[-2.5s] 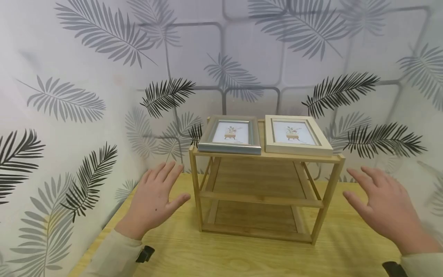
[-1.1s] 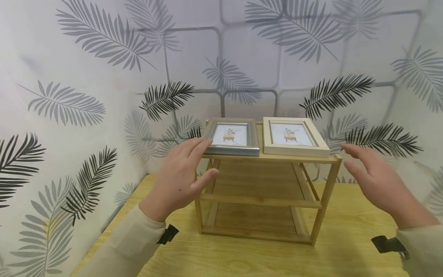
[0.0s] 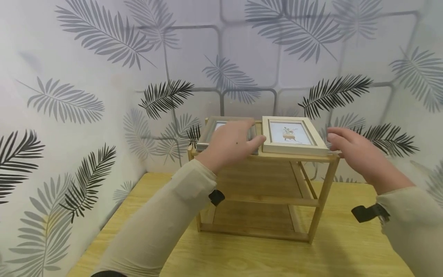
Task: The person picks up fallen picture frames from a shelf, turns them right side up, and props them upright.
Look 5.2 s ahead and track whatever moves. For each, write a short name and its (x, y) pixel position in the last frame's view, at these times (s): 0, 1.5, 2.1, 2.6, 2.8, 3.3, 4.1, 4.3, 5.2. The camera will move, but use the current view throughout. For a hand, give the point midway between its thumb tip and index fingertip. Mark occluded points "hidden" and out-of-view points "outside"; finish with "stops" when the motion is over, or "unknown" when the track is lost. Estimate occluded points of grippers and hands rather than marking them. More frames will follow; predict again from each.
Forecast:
cream picture frame: (291, 135) (291, 135) (291, 132) (291, 129) (291, 128) (291, 125) (293, 118) (293, 117) (296, 111)
left hand: (259, 130) (267, 135) (268, 129) (268, 123) (268, 122) (267, 120) (263, 115) (263, 115) (263, 111)
right hand: (319, 132) (304, 134) (305, 129) (305, 126) (305, 125) (307, 122) (311, 117) (312, 116) (316, 115)

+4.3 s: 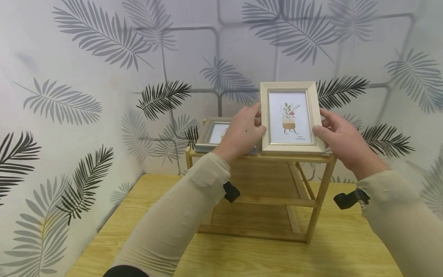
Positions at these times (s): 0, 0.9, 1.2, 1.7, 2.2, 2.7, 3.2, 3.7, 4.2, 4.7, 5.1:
cream picture frame: (290, 118) (293, 112) (294, 111) (296, 111) (297, 111) (298, 110) (299, 110) (301, 111) stops
left hand: (260, 116) (260, 112) (260, 113) (263, 118) (263, 119) (265, 121) (266, 121) (269, 124) (273, 127) (274, 128) (279, 130)
right hand: (308, 117) (312, 116) (314, 116) (317, 122) (317, 123) (318, 122) (318, 121) (316, 121) (313, 120) (310, 120) (309, 120)

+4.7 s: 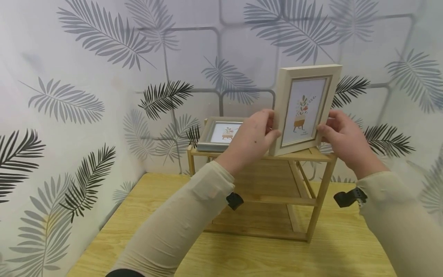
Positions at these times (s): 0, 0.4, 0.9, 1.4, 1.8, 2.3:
cream picture frame: (303, 110) (305, 110) (308, 110) (312, 111) (313, 111) (320, 112)
left hand: (276, 127) (280, 129) (289, 129) (296, 130) (299, 131) (309, 134)
right hand: (311, 120) (310, 120) (307, 117) (305, 116) (303, 119) (301, 122)

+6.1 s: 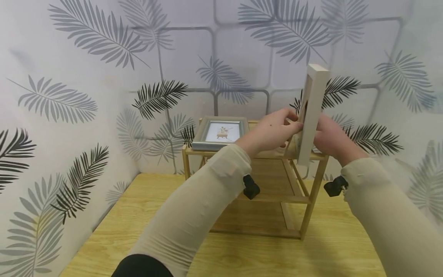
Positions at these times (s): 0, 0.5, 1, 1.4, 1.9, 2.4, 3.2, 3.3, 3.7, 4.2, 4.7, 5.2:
cream picture frame: (312, 112) (312, 112) (311, 112) (310, 112) (310, 112) (310, 111) (309, 111) (309, 111) (311, 111) (311, 111) (305, 111) (301, 108)
left hand: (297, 125) (294, 124) (290, 119) (286, 118) (287, 118) (288, 118) (299, 126) (301, 130) (304, 134) (304, 134) (294, 132) (285, 128)

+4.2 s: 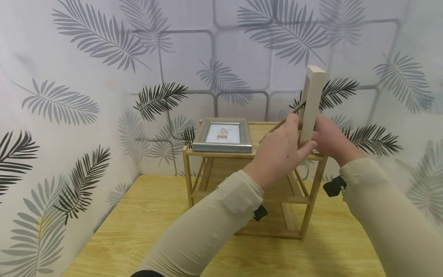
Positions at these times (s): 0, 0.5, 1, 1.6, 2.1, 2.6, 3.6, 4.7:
cream picture frame: (310, 112) (304, 111) (300, 109) (298, 107) (294, 107) stops
left hand: (302, 135) (292, 133) (283, 129) (270, 121) (264, 118) (263, 117) (261, 118) (256, 120)
right hand: (292, 125) (298, 121) (299, 122) (305, 124) (307, 126) (308, 128) (306, 125) (318, 119)

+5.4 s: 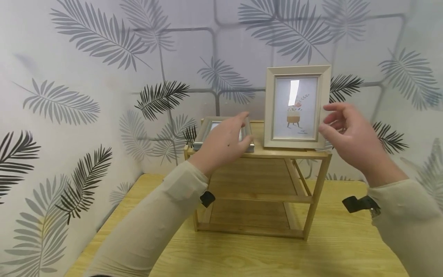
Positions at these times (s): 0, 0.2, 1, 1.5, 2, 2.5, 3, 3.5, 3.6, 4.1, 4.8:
left hand: (250, 125) (245, 125) (218, 123) (204, 117) (200, 121) (206, 125) (209, 128) (209, 132) (209, 133) (206, 135) (207, 127)
right hand: (314, 118) (306, 120) (275, 131) (258, 136) (247, 138) (244, 140) (247, 144) (244, 137) (244, 137) (244, 133) (246, 137)

